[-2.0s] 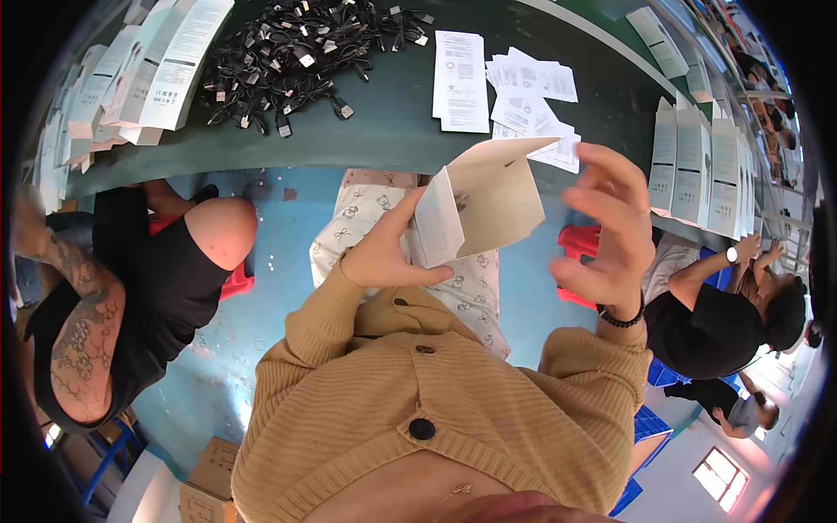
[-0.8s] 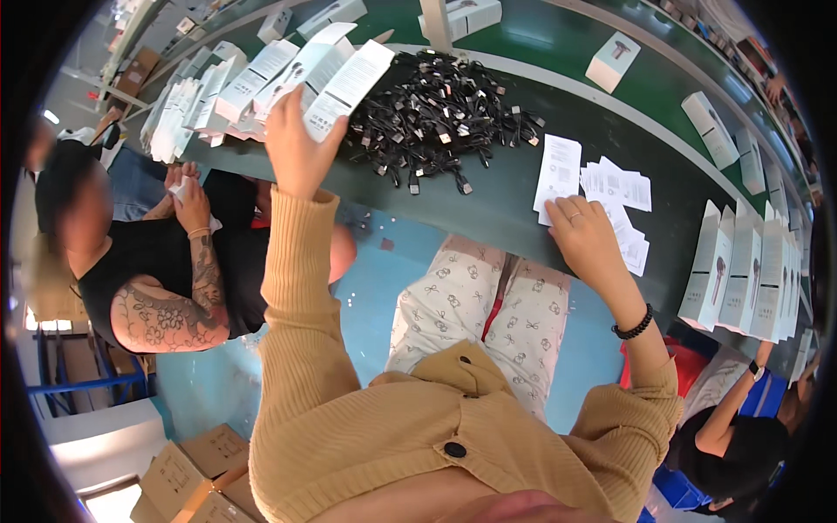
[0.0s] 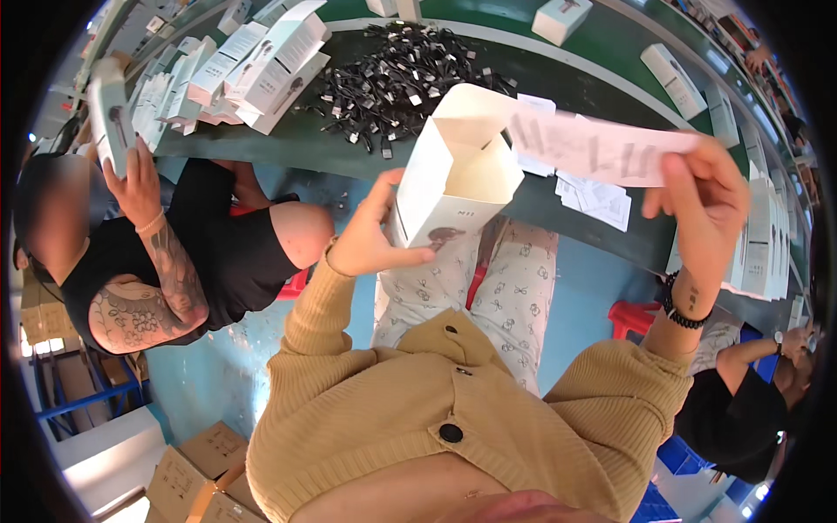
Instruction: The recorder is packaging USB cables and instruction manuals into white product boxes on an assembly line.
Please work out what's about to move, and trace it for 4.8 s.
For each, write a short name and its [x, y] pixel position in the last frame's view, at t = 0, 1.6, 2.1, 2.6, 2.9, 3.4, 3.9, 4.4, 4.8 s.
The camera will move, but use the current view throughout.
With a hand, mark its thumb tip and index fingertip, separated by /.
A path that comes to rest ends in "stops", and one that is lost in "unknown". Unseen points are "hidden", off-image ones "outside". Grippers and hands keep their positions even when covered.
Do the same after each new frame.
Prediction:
white product box: [455, 177] [429, 234] [503, 277] [514, 218] [649, 200] [680, 213] stops
white product box: hidden hidden hidden [315, 61] [315, 61] [264, 47] [275, 44] [287, 68] [494, 212]
white instruction leaflet: hidden hidden hidden hidden [531, 136] [531, 136] [529, 131] [590, 132] [609, 217]
black coiled USB cable: hidden [489, 92] [559, 233] hidden hidden hidden hidden hidden hidden
left hand: [428, 255]/[409, 173] [441, 299]/[433, 234] [481, 326]/[480, 254] [512, 292]/[521, 231] [532, 252]/[520, 176] [279, 71]/[238, 48] [276, 98]/[259, 52] [305, 134]/[261, 82] [448, 282]/[449, 208]
right hand: [662, 156]/[656, 128] [499, 99]/[500, 86] [605, 219]/[587, 197] [531, 334]/[563, 272] [635, 251]/[663, 231] [533, 191]/[538, 156] [524, 174]/[528, 174] [626, 150]/[627, 141] [662, 230]/[648, 205]

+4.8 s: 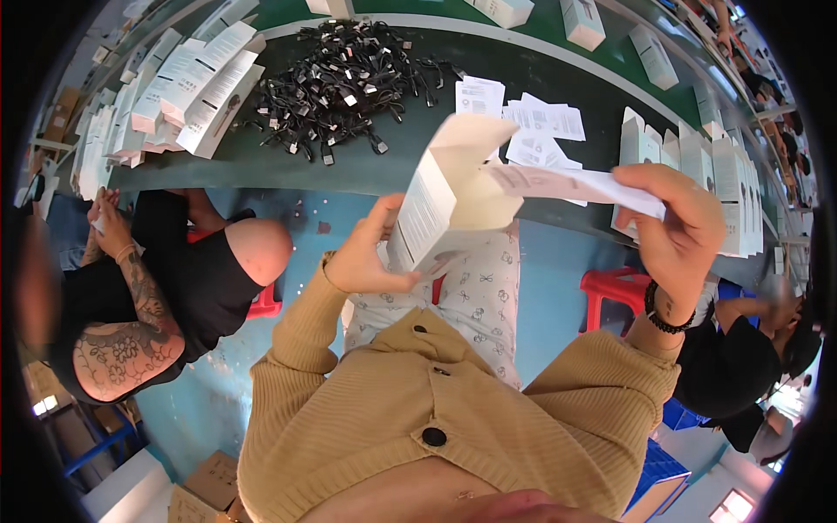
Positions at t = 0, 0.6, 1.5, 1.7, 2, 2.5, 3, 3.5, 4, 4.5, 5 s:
white product box: [451, 196] [392, 225] [525, 181] [658, 179] [686, 180] stops
white product box: hidden hidden hidden [235, 53] [235, 53] [211, 67] [209, 55] [416, 174] [377, 211] [372, 194] [443, 213]
white instruction leaflet: hidden hidden hidden hidden hidden [539, 125] [568, 118] [560, 127] hidden hidden hidden
black coiled USB cable: hidden hidden hidden hidden hidden hidden hidden [428, 61] [428, 61] [451, 20] [424, 218]
left hand: [413, 274]/[406, 198] [397, 297]/[382, 225] [514, 296]/[502, 209] [513, 286]/[503, 181] [342, 165]/[310, 116] [227, 90]/[191, 65] [204, 98]/[172, 74] [401, 266]/[375, 186] [379, 295]/[357, 224] [380, 271]/[352, 215] [426, 284]/[400, 213]
right hand: [630, 196]/[613, 171] [432, 99]/[449, 92] [515, 269]/[556, 205] [645, 210]/[681, 177] [676, 177]/[693, 165] [524, 140]/[539, 135] [586, 124]/[584, 116] [632, 138]/[628, 111] [461, 66]/[465, 51] [468, 36]/[472, 27] [479, 232]/[489, 190]

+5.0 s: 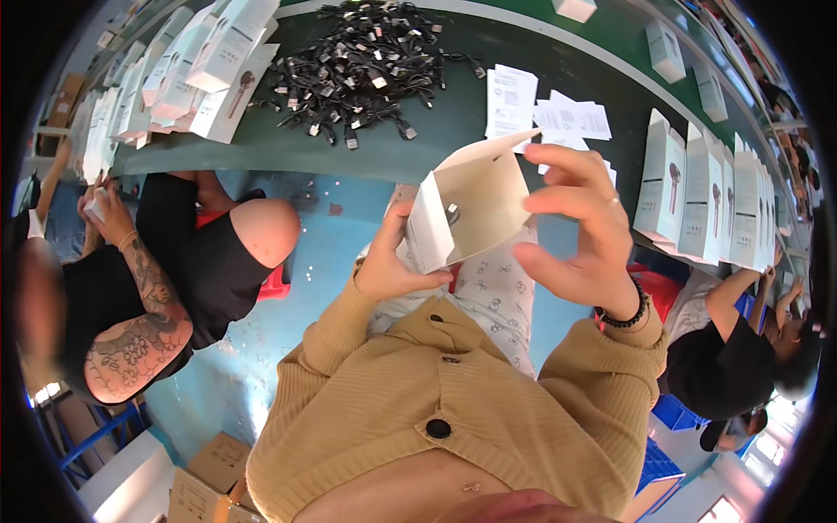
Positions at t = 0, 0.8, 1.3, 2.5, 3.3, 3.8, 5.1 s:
white product box: [471, 209] [691, 188] [682, 173] stops
white product box: [233, 39] [233, 39] [231, 31] [446, 202] [482, 251] [481, 259] [405, 232]
white instruction leaflet: hidden hidden [565, 123] [577, 140] [598, 282] [575, 275] [400, 233]
black coiled USB cable: hidden hidden hidden hidden [463, 50] [463, 50] [435, 74]
left hand: [449, 278]/[424, 204] [400, 147]/[363, 81] [239, 53]/[202, 34] [450, 278]/[439, 209] [454, 253]/[439, 200] [449, 257]/[435, 203] [383, 213]/[330, 192]
right hand: [517, 243]/[533, 204] [691, 188]/[708, 172] [551, 140]/[566, 131] [590, 135]/[590, 131] [658, 318]/[634, 273] [627, 307]/[620, 263] [451, 80]/[458, 74]

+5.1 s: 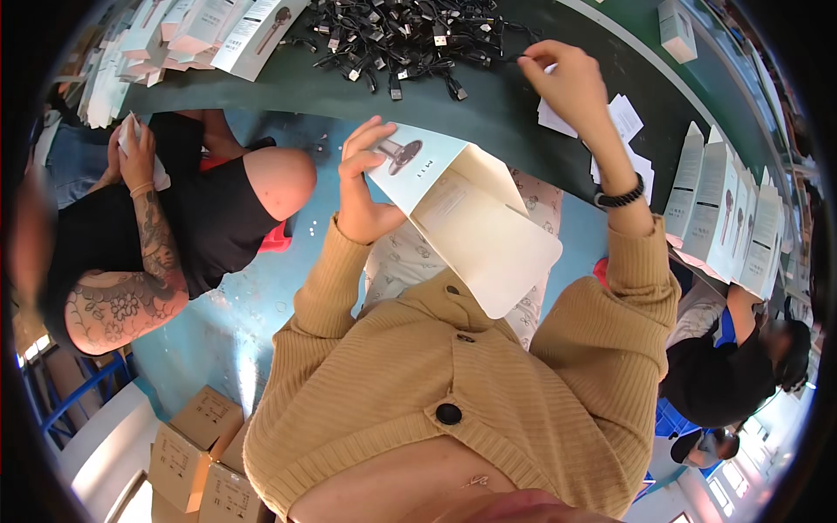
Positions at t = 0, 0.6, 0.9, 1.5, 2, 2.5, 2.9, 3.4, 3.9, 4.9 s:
white product box: [458, 209] [469, 202] [496, 210] [719, 212] [760, 229] [754, 237] [754, 226] stops
white product box: hidden hidden hidden hidden hidden hidden outside outside [258, 15] [528, 186]
white instruction leaflet: [451, 209] [476, 211] [489, 212] hidden hidden hidden hidden hidden hidden hidden
white instruction leaflet: hidden hidden hidden hidden hidden hidden [584, 109] [584, 109] [564, 77] [660, 199]
black coiled USB cable: [521, 52] [562, 237] hidden hidden hidden hidden hidden hidden hidden hidden
left hand: [430, 183]/[382, 153] [456, 192]/[415, 156] [464, 194]/[425, 156] [631, 270]/[686, 252] [738, 282]/[762, 235] [741, 221]/[756, 189] [680, 0]/outside [280, 21]/[239, 2] [278, 54]/[222, 35] [476, 248]/[492, 180]
right hand: [524, 60]/[529, 55] [547, 256]/[552, 229] [573, 332]/[604, 225] [738, 233]/[764, 217] [777, 237]/[786, 227] [658, 247]/[687, 183] [397, 385]/[361, 399] [538, 56]/[557, 42] [571, 124]/[570, 112] [688, 203]/[698, 174]

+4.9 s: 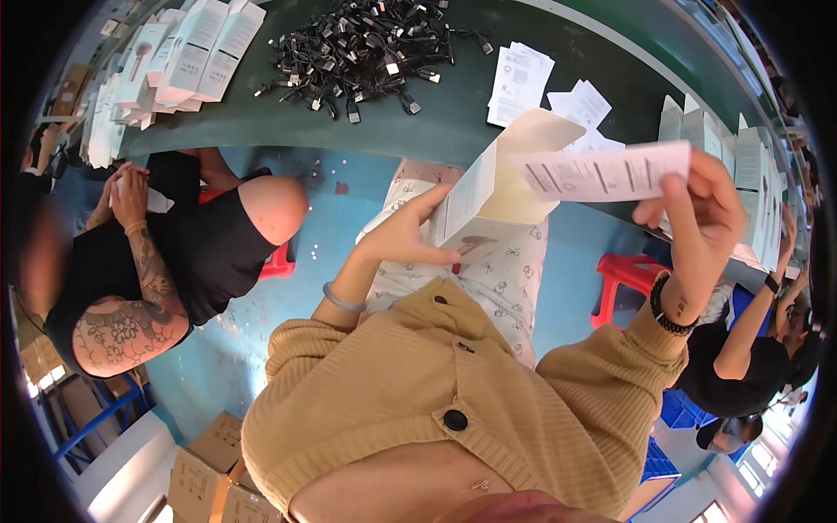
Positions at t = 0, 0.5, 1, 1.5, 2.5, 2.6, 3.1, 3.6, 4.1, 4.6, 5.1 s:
white product box: [670, 124] [670, 124] [670, 124] [670, 124] [670, 124] [670, 124] [670, 124] [664, 130] [687, 139] [691, 136] [694, 141]
white product box: [700, 131] [700, 131] [700, 131] [700, 131] [700, 131] [700, 131] [700, 131] [715, 182] [725, 186] stops
white product box: [752, 190] [752, 190] [752, 190] [752, 190] hidden hidden hidden [753, 203] [768, 213] stops
white product box: [497, 190] [479, 191] [438, 190] [438, 192] [732, 182] [731, 181] [735, 184] [734, 182] [749, 189] stops
white instruction leaflet: [602, 173] [505, 143] hidden hidden hidden hidden hidden hidden hidden hidden hidden
black coiled USB cable: hidden hidden [451, 76] [530, 150] hidden hidden hidden hidden hidden hidden hidden
left hand: [454, 260]/[465, 190] [448, 255]/[461, 188] [416, 257]/[417, 196] [422, 246]/[417, 189] [474, 220]/[457, 145] [464, 217]/[445, 144] [472, 228]/[480, 175] [451, 211]/[454, 166] [462, 212]/[468, 169] [461, 214]/[465, 170] [455, 216]/[460, 170]
right hand: [664, 178]/[670, 142] [607, 149]/[582, 135] [444, 81]/[458, 70] [527, 154]/[525, 133] [753, 182]/[764, 168] [750, 178]/[762, 164] [733, 167]/[750, 155] [647, 177]/[657, 161] [673, 182]/[679, 171] [676, 178]/[681, 170] [682, 180]/[686, 174]

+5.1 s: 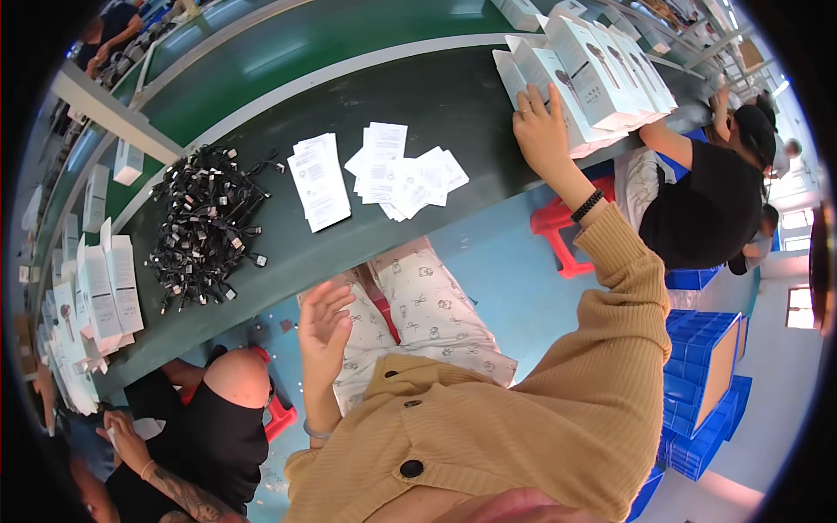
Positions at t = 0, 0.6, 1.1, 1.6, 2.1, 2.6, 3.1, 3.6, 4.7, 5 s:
white product box: [509, 78] [538, 75] [555, 100] stops
white product box: [555, 92] [581, 85] stops
white product box: [623, 72] [636, 71] [642, 74] [649, 78] [657, 82] hidden hidden hidden hidden hidden
white product box: [592, 72] [612, 70] stops
white product box: hidden hidden [91, 314] [96, 304] [77, 294] [310, 266] [331, 305] [313, 311] [342, 279] [434, 179]
white instruction leaflet: hidden [319, 182] [319, 182] [319, 182] [327, 167] [434, 159] [348, 264] hidden hidden hidden
black coiled USB cable: hidden hidden [247, 182] [247, 182] [247, 182] [247, 182] [247, 182] [278, 149] [370, 307] hidden
left hand: [349, 318]/[329, 281] [346, 318]/[325, 281] [197, 321]/[169, 309] [130, 304]/[100, 294] [109, 316]/[79, 322] [340, 352]/[303, 293] [355, 367]/[329, 305] [352, 364]/[324, 312] [387, 343]/[361, 287] [452, 286]/[402, 221]
right hand: [524, 121]/[525, 112] [552, 112]/[550, 106] [381, 198]/[371, 169] [361, 213]/[365, 209] [341, 180]/[344, 176] [513, 141]/[492, 120] [394, 236]/[360, 237] [281, 153]/[278, 132] [402, 343]/[374, 278] [448, 225]/[481, 143]

